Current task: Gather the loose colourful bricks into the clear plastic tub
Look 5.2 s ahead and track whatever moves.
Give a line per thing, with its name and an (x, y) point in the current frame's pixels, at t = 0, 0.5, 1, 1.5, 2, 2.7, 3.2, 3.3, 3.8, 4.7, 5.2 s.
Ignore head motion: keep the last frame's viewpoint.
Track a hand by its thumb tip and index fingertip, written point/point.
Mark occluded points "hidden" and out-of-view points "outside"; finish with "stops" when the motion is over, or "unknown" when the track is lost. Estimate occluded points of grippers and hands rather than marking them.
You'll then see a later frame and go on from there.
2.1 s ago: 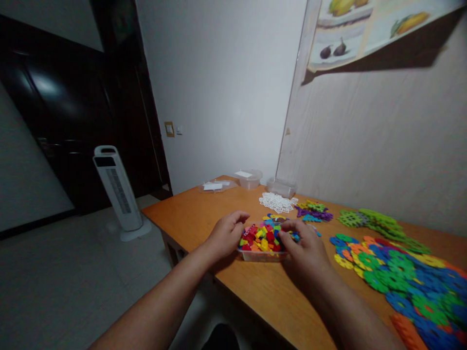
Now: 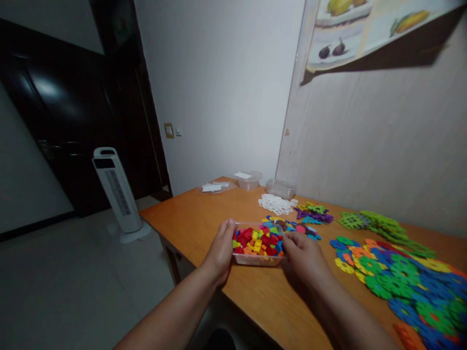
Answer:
small red brick: hidden hidden hidden hidden hidden hidden hidden hidden (276, 236) (276, 233) (283, 226)
left hand: (235, 220)/(239, 222) (235, 224)/(236, 219) (236, 227)/(237, 221) (237, 229)/(238, 223) (233, 226)/(232, 221) (252, 238)/(261, 236) (257, 232)/(264, 231) (259, 232)/(267, 231) (264, 233)/(267, 234) (267, 233)/(271, 226) (271, 232)/(274, 223)
right hand: (284, 240)/(282, 248) (283, 242)/(282, 249) (284, 242)/(283, 250) (286, 244)/(286, 251) (289, 239)/(287, 244) (278, 241)/(274, 239) (282, 241)/(278, 241) (283, 240)/(280, 241) (277, 242)/(276, 237) (275, 237)/(274, 230) (284, 226)/(281, 225)

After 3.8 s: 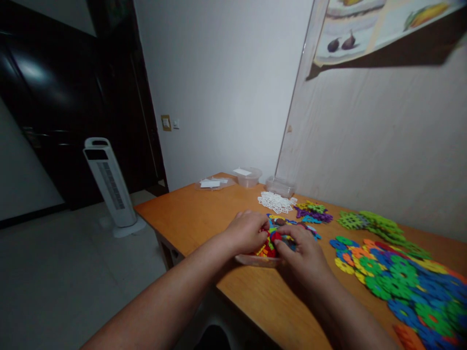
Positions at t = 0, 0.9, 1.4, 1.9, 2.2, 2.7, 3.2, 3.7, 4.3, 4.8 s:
red brick: hidden (265, 225) (268, 222) (272, 232) (274, 233) (273, 233) (275, 228) (257, 216) (257, 219) (273, 236)
small red brick: (277, 236) (277, 233) (286, 226) (282, 231) (280, 234) (278, 234) (278, 230) hidden hidden hidden
left hand: (265, 233)/(267, 234) (268, 233)/(272, 225) (272, 232)/(275, 223) (276, 238)/(283, 235) (279, 240)/(283, 234) (283, 241)/(279, 233) (280, 230)/(276, 222) (260, 219)/(260, 216) (260, 222)/(260, 219) (272, 233)/(269, 217)
right hand: (278, 242)/(276, 237) (277, 237)/(275, 229) (288, 226)/(284, 225) unknown

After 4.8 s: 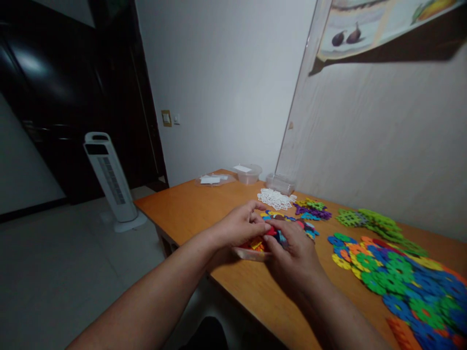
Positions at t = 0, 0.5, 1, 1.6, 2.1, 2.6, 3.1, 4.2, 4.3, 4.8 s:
red brick: (271, 231) (275, 228) (274, 227) (272, 226) (271, 216) (260, 223) (262, 226) (264, 223) (264, 223) (269, 226)
left hand: (270, 228)/(267, 213) (242, 237)/(247, 237) (253, 224)/(249, 224) (272, 223)/(267, 225) (269, 215)/(264, 215) (252, 218)/(259, 219) (255, 225)/(255, 224) (261, 224)/(257, 225) (269, 227)/(260, 227) (274, 231)/(267, 227)
right hand: (269, 237)/(265, 224) (272, 234)/(272, 226) (273, 234)/(272, 222) (271, 234)/(269, 224) (278, 228)/(281, 212) (290, 225)/(284, 218) (282, 230)/(277, 225) (283, 227)/(277, 221) (285, 227)/(278, 222) (279, 233)/(274, 228)

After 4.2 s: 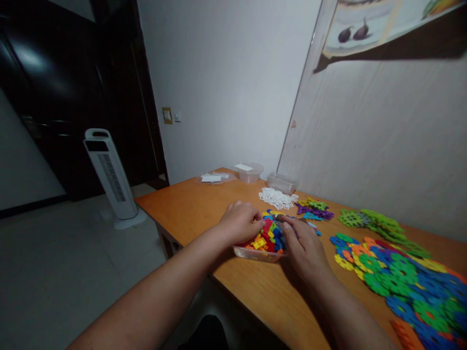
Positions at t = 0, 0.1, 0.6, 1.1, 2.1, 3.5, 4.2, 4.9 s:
red brick: (267, 222) (267, 222) (271, 225) (250, 207) (247, 222) (247, 228) stops
left hand: (264, 223)/(259, 225) (271, 226)/(262, 226) (276, 230)/(270, 227) (253, 211)/(252, 210) (242, 218)/(248, 220) (248, 240)/(247, 215) (248, 235)/(243, 210) (247, 234)/(244, 211)
right hand: (286, 227)/(280, 220) (287, 227)/(280, 222) (281, 232)/(276, 228) (285, 230)/(279, 228) (284, 231)/(279, 228) (272, 238)/(266, 232) (309, 230)/(302, 223) (393, 336)/(400, 330)

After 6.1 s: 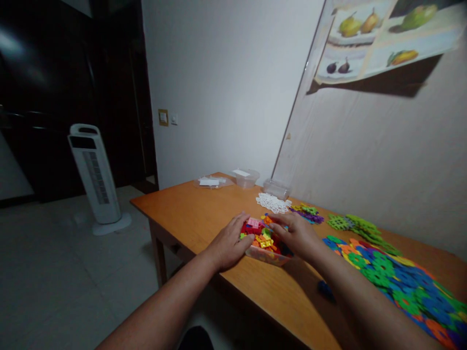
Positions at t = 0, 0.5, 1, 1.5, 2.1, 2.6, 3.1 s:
clear plastic tub of colourful bricks: (266, 244) (266, 245) (266, 246) (267, 243) (265, 242) (267, 242) (276, 247)
left hand: (252, 236)/(250, 217) (253, 238)/(252, 218) (251, 233)/(251, 220) (243, 222)/(248, 217) (241, 225)/(244, 218) (246, 224)/(248, 217) (277, 238)/(275, 236)
right hand: (273, 225)/(268, 219) (274, 226)/(269, 225) (272, 227)/(267, 226) (297, 232)/(289, 231) (313, 279)/(318, 274) (310, 274)/(311, 270) (297, 239)/(296, 244)

